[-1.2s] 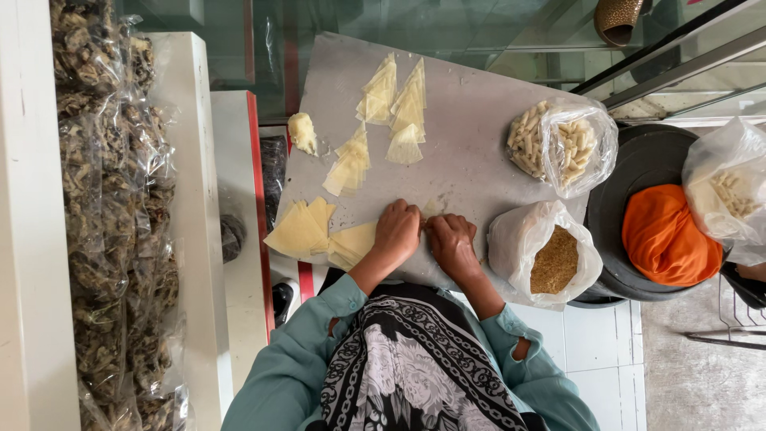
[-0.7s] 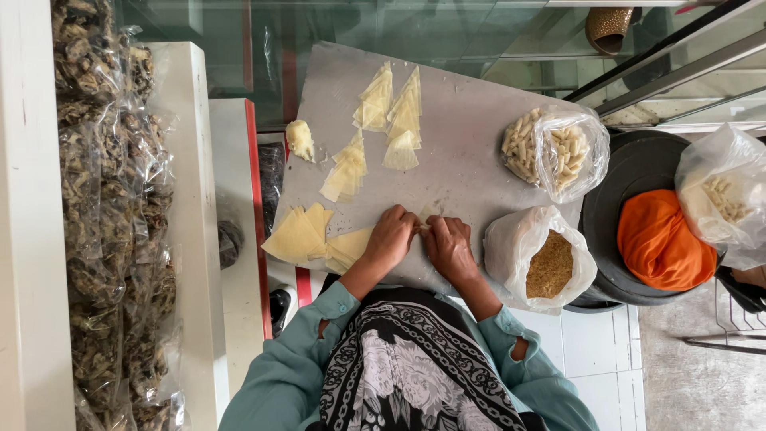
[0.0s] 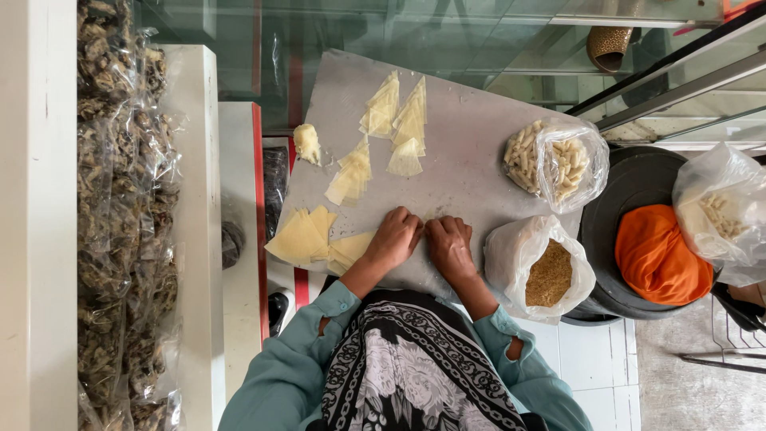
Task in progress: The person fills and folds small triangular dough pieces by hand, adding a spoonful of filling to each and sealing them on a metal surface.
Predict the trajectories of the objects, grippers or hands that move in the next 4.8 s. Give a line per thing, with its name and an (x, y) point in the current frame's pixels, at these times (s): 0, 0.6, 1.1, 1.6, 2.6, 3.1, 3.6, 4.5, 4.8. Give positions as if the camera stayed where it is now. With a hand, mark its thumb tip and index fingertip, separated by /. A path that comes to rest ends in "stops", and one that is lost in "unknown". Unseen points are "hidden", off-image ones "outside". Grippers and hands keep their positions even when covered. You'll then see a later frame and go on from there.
small rolled dough wrapper: (424, 223) (423, 225) (424, 224) (425, 222) (444, 157) (454, 169) hidden hidden hidden
thin triangular dough wrapper: hidden hidden hidden hidden hidden (407, 156) (413, 164) (434, 235) (434, 235)
left hand: (417, 230)/(416, 226) (417, 229)/(419, 223) (420, 222)/(418, 218) (420, 222)/(419, 220) (401, 199)/(399, 193) (399, 186)/(393, 178) (409, 171)/(401, 169) (423, 245)/(417, 237) (422, 246)/(415, 240)
right hand: (429, 231)/(427, 228) (430, 231)/(428, 225) (431, 229)/(429, 222) (434, 234)/(430, 222) (453, 176)/(455, 159) (460, 176)/(463, 173) (562, 212)/(576, 206) (530, 292)/(538, 288) (537, 284)/(541, 280)

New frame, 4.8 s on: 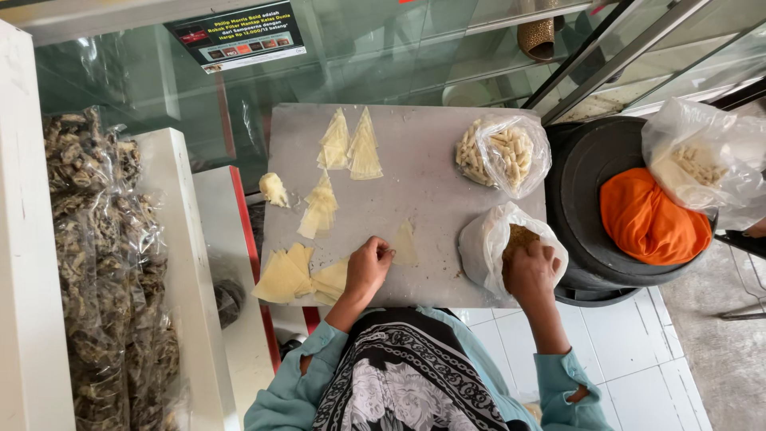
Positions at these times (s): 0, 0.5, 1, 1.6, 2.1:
right hand: (512, 264)/(515, 259) (467, 255)/(465, 257) (407, 255)/(399, 246) (415, 248)/(410, 239) (413, 253)/(411, 246)

